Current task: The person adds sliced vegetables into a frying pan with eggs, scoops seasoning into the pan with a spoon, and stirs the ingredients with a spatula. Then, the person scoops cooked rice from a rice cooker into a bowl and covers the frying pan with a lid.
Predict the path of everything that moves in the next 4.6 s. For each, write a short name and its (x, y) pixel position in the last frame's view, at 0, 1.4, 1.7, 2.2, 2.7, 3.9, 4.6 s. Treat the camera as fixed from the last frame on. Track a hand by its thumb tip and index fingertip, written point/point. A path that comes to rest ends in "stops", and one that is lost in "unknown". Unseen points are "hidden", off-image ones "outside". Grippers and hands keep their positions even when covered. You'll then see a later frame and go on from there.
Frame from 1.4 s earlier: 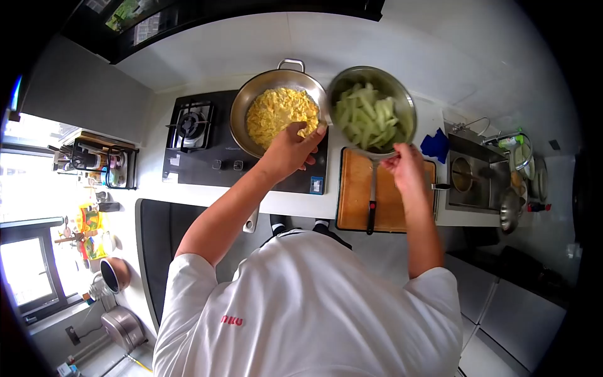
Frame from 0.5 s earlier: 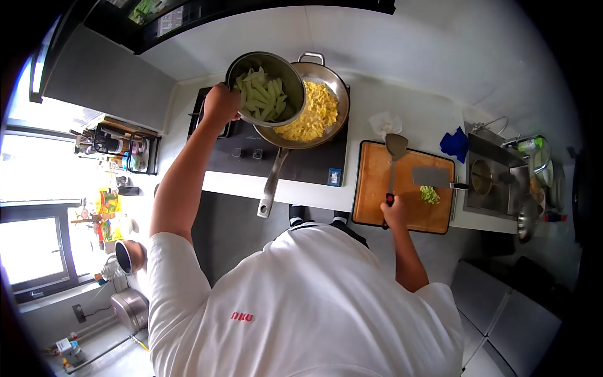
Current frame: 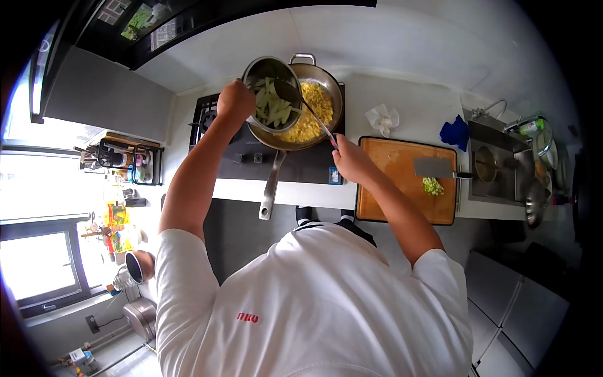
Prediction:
stainless steel bowl: (271, 94) (278, 71) (277, 70) (359, 72) (429, 111) stops
metal spatula with black handle: (311, 111) (319, 96) (319, 121) (359, 147) (408, 172) (304, 116) (304, 137)
sliced green vegetables: (270, 104) (294, 114) (300, 114) (300, 114) (300, 114) (294, 114) (294, 112)
left hand: (247, 93)/(239, 91) (264, 83)/(262, 62) (261, 78)/(260, 54) (326, 69)/(322, 75) (411, 116)/(413, 117) (288, 176)/(288, 161) (267, 185)/(268, 174)
right hand: (333, 151)/(336, 140) (334, 138)/(335, 117) (343, 157)/(340, 136) (371, 194)/(369, 173) (379, 203)/(378, 180) (333, 133)/(329, 116) (343, 158)/(341, 139)

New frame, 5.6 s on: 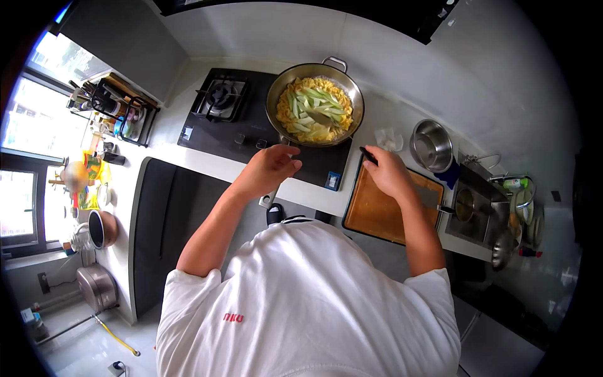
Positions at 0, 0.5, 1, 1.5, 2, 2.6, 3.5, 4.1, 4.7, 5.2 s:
metal spatula with black handle: (345, 135) (333, 123) (338, 109) (339, 104) (335, 117) (353, 127) (438, 169) (432, 166) hidden hidden
left hand: (300, 164)/(296, 154) (291, 170)/(288, 160) (289, 172)/(284, 162) (290, 171)/(285, 161) (292, 168)/(288, 159) (302, 168)/(304, 155) (332, 166)/(331, 157) (289, 171)/(286, 161) (147, 190)/(152, 187) (115, 143)/(117, 147)
right hand: (366, 161)/(368, 147) (353, 147)/(350, 131) (358, 131)/(351, 118) (361, 122)/(354, 111) (350, 140)/(348, 126) (369, 155)/(366, 139) (425, 188)/(433, 182) (429, 179)/(441, 175) (249, 121)/(250, 104) (131, 139)/(127, 133)

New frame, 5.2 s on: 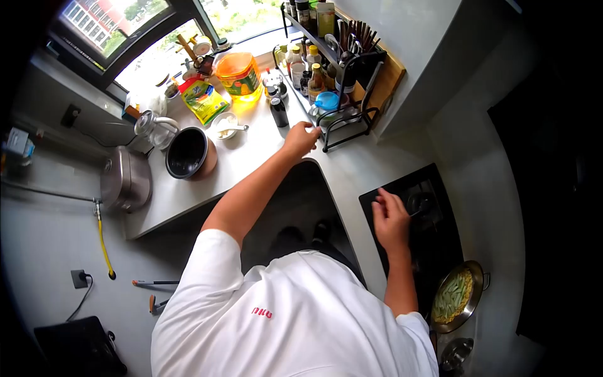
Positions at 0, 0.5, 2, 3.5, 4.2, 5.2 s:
seasoning jar with blue lid: (326, 104) (327, 104) (423, 253) (444, 297) (443, 306) (442, 306)
small white plastic spoon: hidden hidden (431, 262) (453, 331) (451, 314) (442, 311)
left hand: (320, 128)/(311, 127) (324, 105)/(314, 114) (404, 247)/(403, 252) (430, 288)/(428, 293) (430, 297)/(430, 302) (429, 297)/(428, 301)
right hand: (376, 203)/(380, 189) (354, 178)/(359, 165) (431, 271)/(434, 274) (451, 337)/(448, 337) (446, 321)/(449, 323) (444, 320)/(442, 319)

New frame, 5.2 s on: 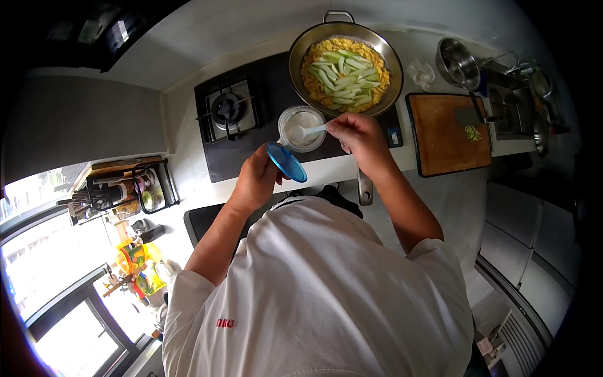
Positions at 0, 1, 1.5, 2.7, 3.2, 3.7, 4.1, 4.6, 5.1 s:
metal spatula with black handle: (470, 91) (470, 91) (470, 91) (470, 91) (470, 91) (470, 91) (476, 87) (387, 81) (396, 89)
seasoning jar with blue lid: (301, 132) (287, 134) (188, 196) (142, 200) stops
left hand: (275, 159)/(284, 158) (270, 161)/(279, 163) (186, 219)/(199, 217) (139, 209)/(148, 211) (172, 207)/(174, 205) (352, 167)/(339, 162) (374, 176)/(352, 161) (373, 181)/(355, 174) (370, 185)/(354, 175)
right hand: (328, 127)/(328, 129) (329, 112)/(330, 110) (226, 171)/(224, 165) (170, 226)/(171, 223) (328, 177)/(331, 163) (478, 112)/(492, 108) (478, 109)/(482, 100) (419, 107)/(415, 91) (433, 113)/(427, 96)

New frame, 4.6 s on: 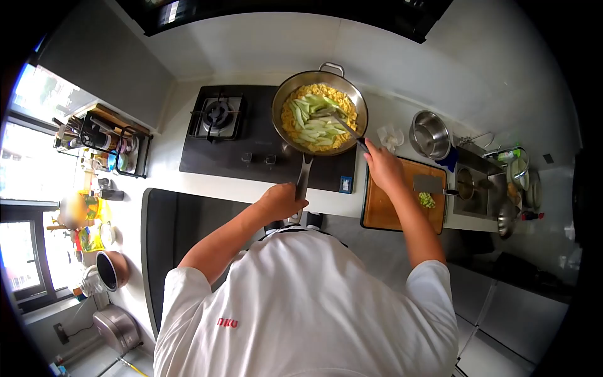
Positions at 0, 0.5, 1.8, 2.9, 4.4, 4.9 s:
metal spatula with black handle: (347, 127) (349, 133) (345, 113) (348, 136) (354, 121) (361, 138)
right hand: (367, 154)/(368, 140) (375, 157)/(375, 144) (365, 132)/(365, 122) (358, 149)/(358, 137) (373, 138)/(376, 126) (386, 154)/(386, 143)

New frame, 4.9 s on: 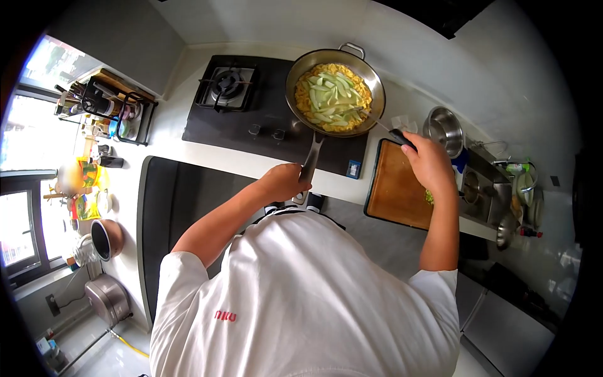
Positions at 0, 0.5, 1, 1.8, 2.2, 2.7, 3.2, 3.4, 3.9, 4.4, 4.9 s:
metal spatula with black handle: (379, 123) (370, 131) (360, 97) (386, 90) (370, 98) (363, 102) (351, 93) (332, 93) (347, 92) (366, 109) (378, 127)
right hand: (403, 144)/(404, 133) (398, 151)/(399, 143) (381, 117)/(385, 112) (402, 118)/(405, 113) (394, 116)/(394, 112) (389, 123)/(390, 114) (376, 116)/(375, 105) (369, 115)/(362, 103) (368, 111)/(364, 99) (391, 130)/(391, 119) (406, 151)/(406, 138)

